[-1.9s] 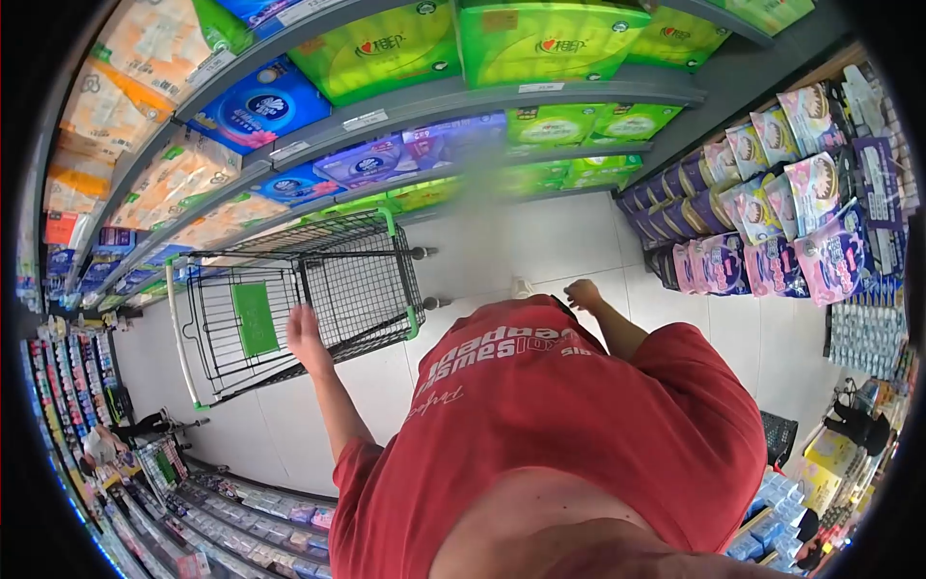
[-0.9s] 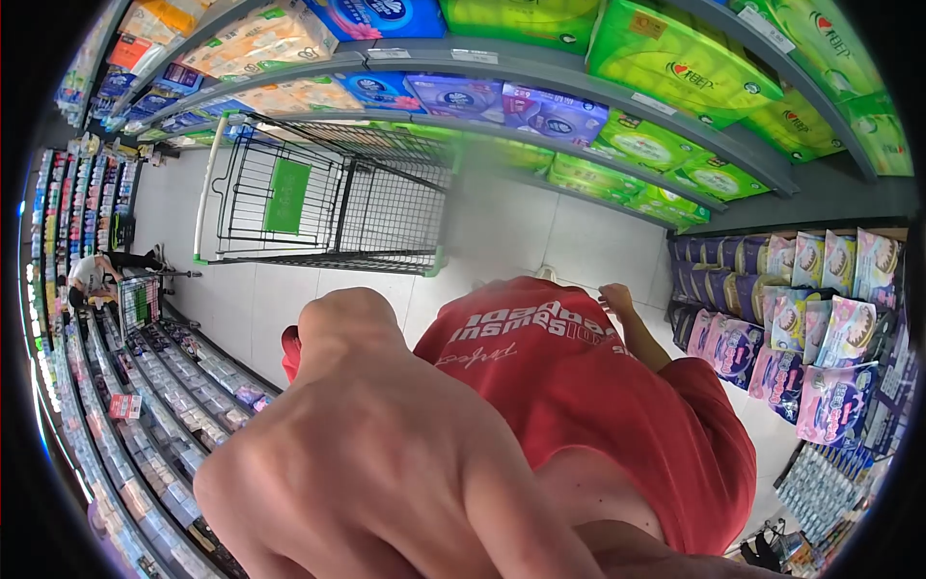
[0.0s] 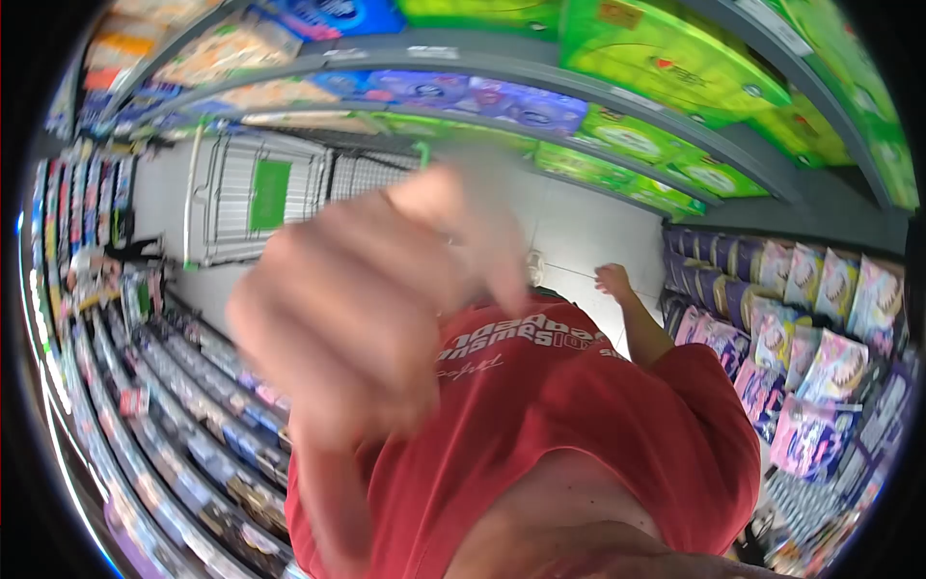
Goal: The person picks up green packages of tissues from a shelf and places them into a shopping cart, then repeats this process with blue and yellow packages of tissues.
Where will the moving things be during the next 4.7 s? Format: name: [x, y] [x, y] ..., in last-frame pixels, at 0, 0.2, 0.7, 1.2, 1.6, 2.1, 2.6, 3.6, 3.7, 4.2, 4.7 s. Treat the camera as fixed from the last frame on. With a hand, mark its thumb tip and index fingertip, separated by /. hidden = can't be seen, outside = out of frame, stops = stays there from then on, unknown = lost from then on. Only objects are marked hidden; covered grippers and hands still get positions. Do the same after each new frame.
large green tissue 10-pack: [668, 65] [668, 65] [668, 65] [669, 62] [670, 61] [682, 76] [646, 99] [346, 240] [316, 239] [310, 207] [330, 206]
left hand: [366, 554]/[391, 407] [467, 127]/[440, 152] [559, 62]/[543, 15] [601, 43]/[587, 18] [586, 58]/[575, 35] [586, 57]/[583, 43] [405, 98]/[399, 61] [280, 259]/[305, 255] [260, 251]/[282, 249] [269, 193]/[280, 199] [294, 197]/[296, 200]
right hand: [597, 270]/[597, 271] [596, 247]/[595, 250] [717, 128]/[748, 132] [729, 103]/[736, 90] [729, 119]/[735, 108] [744, 139]/[752, 124] [752, 194]/[764, 165] [373, 195]/[383, 191] [336, 202]/[347, 197] [332, 200]/[340, 201] [357, 210]/[363, 209]

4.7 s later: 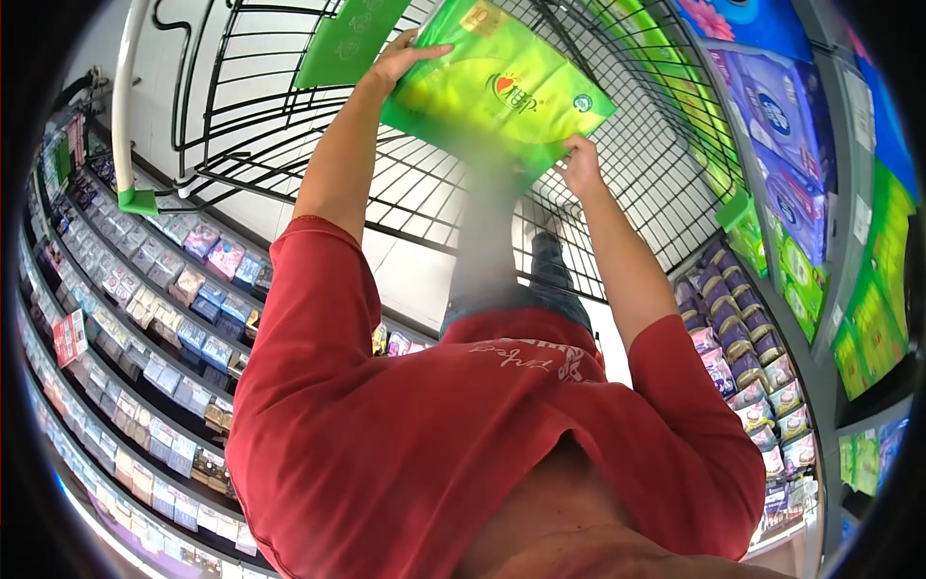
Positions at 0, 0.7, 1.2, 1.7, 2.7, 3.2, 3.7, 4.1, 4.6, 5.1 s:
left hand: [449, 50]/[417, 38] [466, 124]/[452, 112] [518, 196]/[509, 178] [572, 271]/[566, 258] [638, 321]/[630, 313] [703, 296]/[697, 288] [758, 299]/[757, 291] [850, 417]/[855, 407] unknown
right hand: [566, 140]/[560, 132] [602, 162]/[604, 150] [636, 264]/[636, 253] [639, 323]/[639, 316] [663, 373]/[658, 368] [757, 529]/[760, 520] [753, 562]/[752, 559] [763, 552]/[762, 550] [848, 470]/[854, 469] [848, 472]/[852, 471]

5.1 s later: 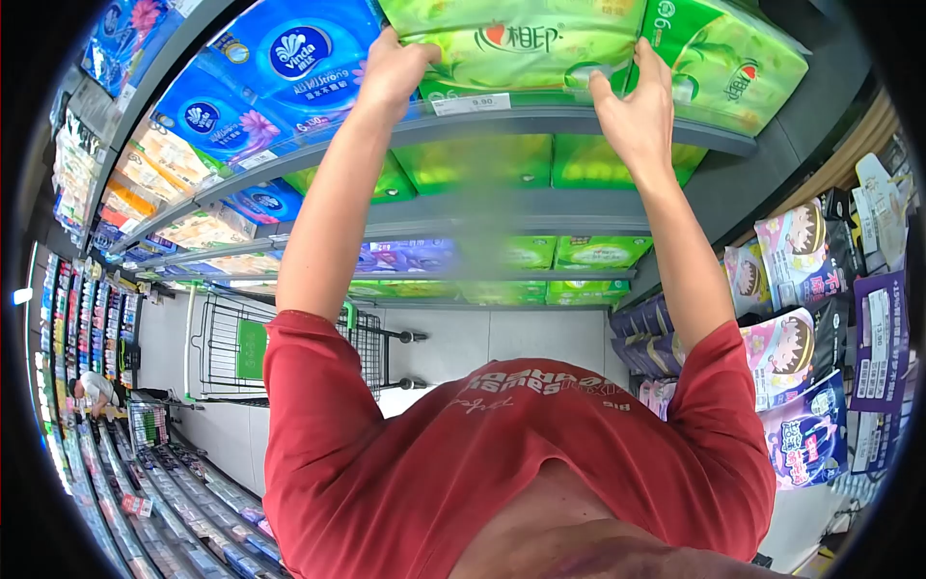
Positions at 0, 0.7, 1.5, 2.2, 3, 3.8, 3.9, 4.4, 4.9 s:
light green tissue 6-pack: [514, 41] [521, 38] [496, 143] [454, 327] [302, 343] [329, 362] [329, 362] [312, 359] [340, 364]
left hand: [437, 49]/[432, 29] [444, 41]/[439, 21] [348, 142]/[329, 90] [407, 343]/[401, 335] [282, 366]/[298, 362] [326, 382]/[339, 392] [324, 379]/[336, 387] [316, 370]/[323, 374] [344, 380]/[349, 383]
right hand: [599, 74]/[646, 47] [607, 51]/[650, 37] [679, 160]/[726, 94] [491, 292]/[492, 286] [288, 312]/[302, 297] [324, 344]/[332, 334] [331, 344]/[338, 334] [345, 362]/[349, 353] [349, 349]/[353, 327]

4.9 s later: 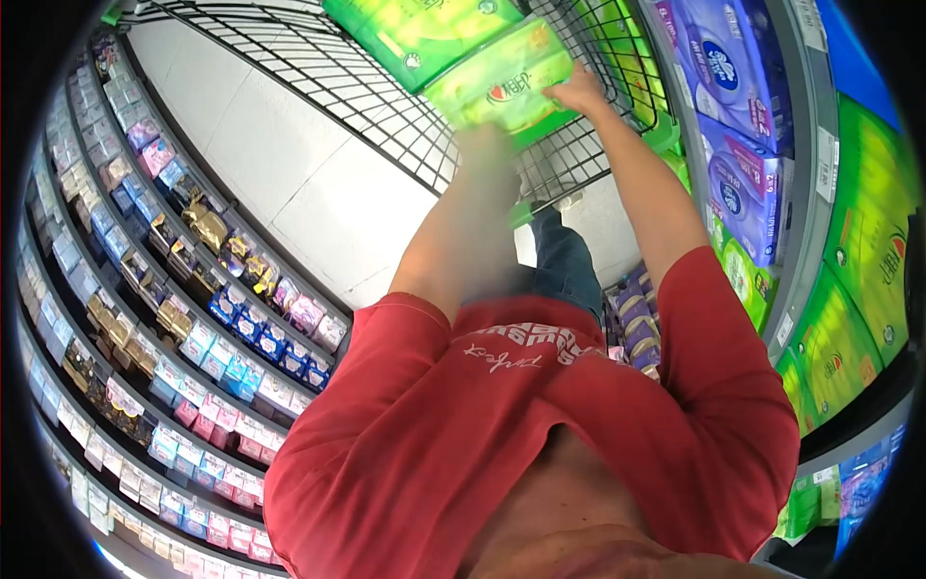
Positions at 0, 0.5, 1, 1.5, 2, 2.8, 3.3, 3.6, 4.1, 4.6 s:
light green tissue 6-pack: [503, 87] [499, 86] [505, 114] stops
light green tissue 6-pack: hidden hidden hidden hidden [790, 501] [790, 501] [790, 502] [784, 512] [750, 556] [721, 436]
left hand: [493, 124]/[486, 123] [493, 122]/[487, 124] [487, 132]/[468, 128] [488, 161]/[478, 151] [536, 217]/[515, 211] [765, 494]/[778, 502] [787, 507]/[799, 500] [786, 516]/[806, 515] [752, 554]/[760, 557] [706, 452]/[734, 427]
right hand: [546, 90]/[578, 64] [541, 93]/[574, 60] [564, 148]/[570, 133] [589, 250]/[590, 244] [650, 311]/[647, 309] [757, 516]/[758, 518] [773, 505]/[779, 501] [769, 515]/[773, 514] [731, 554]/[734, 559] [725, 428]/[739, 408]

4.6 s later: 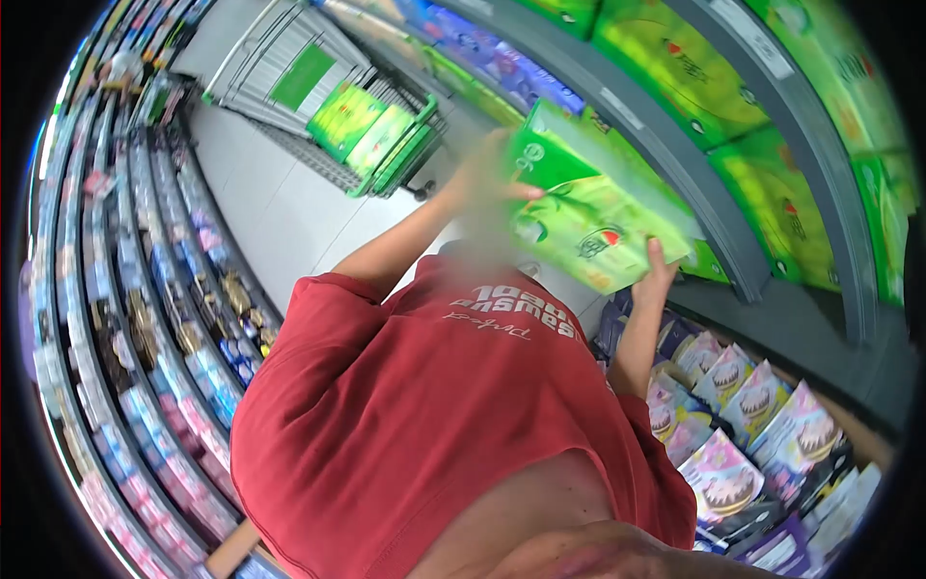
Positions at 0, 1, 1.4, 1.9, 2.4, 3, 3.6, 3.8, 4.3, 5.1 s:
shopping cart with green trim: [330, 104] [330, 104] [330, 104] [330, 104] [330, 104] [320, 91] [306, 81] [300, 81] [303, 71] [281, 56]
light green tissue 6-pack: [596, 206] [371, 112] [285, 74] [316, 47] [319, 45] [256, 39] stops
left hand: [536, 193]/[521, 130] [364, 119]/[364, 113] [292, 56]/[309, 64] [314, 41]/[325, 45] [328, 53]/[333, 59] [349, 184]/[354, 185] [362, 189]/[363, 187] [361, 183]/[364, 181] [375, 149]/[371, 151] [327, 135]/[325, 140]
right hand: [648, 238]/[667, 223] [459, 111]/[478, 104] [312, 75]/[349, 63] [340, 72]/[365, 52] [349, 82]/[371, 65] [370, 161]/[375, 162] [423, 256]/[428, 258] [417, 247]/[423, 246] [422, 241]/[427, 244] [422, 201]/[427, 204]

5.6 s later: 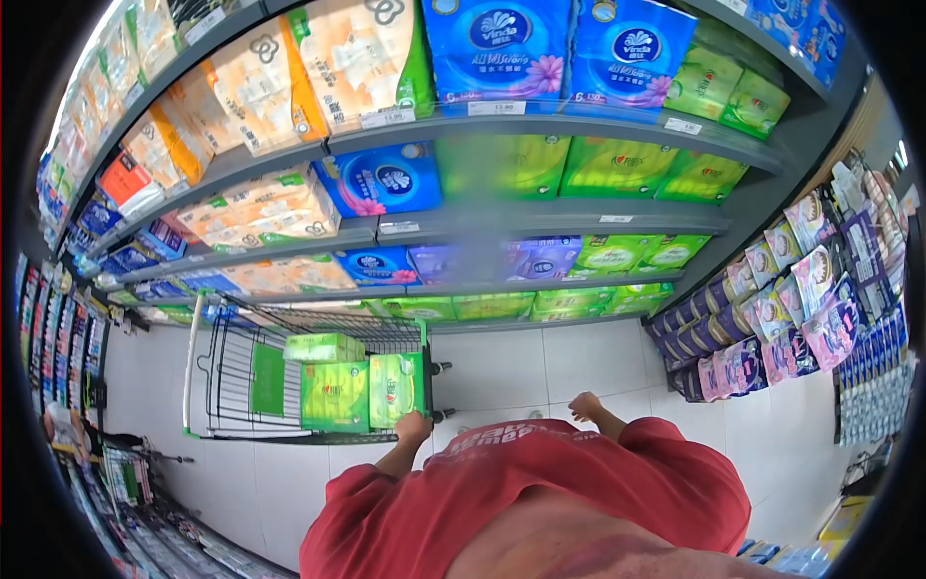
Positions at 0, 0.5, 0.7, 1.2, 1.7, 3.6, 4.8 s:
blue Vinda tissue pack: [629, 58] [629, 58] [629, 58] [630, 54] [630, 54] hidden [413, 339]
left hand: [431, 415]/[419, 420] [505, 183]/[503, 160] [578, 81]/[579, 55] [592, 55]/[569, 29] [595, 50]/[568, 30] unknown
right hand: [569, 407]/[569, 413] [627, 234]/[629, 232] [663, 118]/[680, 109] [649, 76]/[653, 60] [653, 78]/[656, 55] unknown

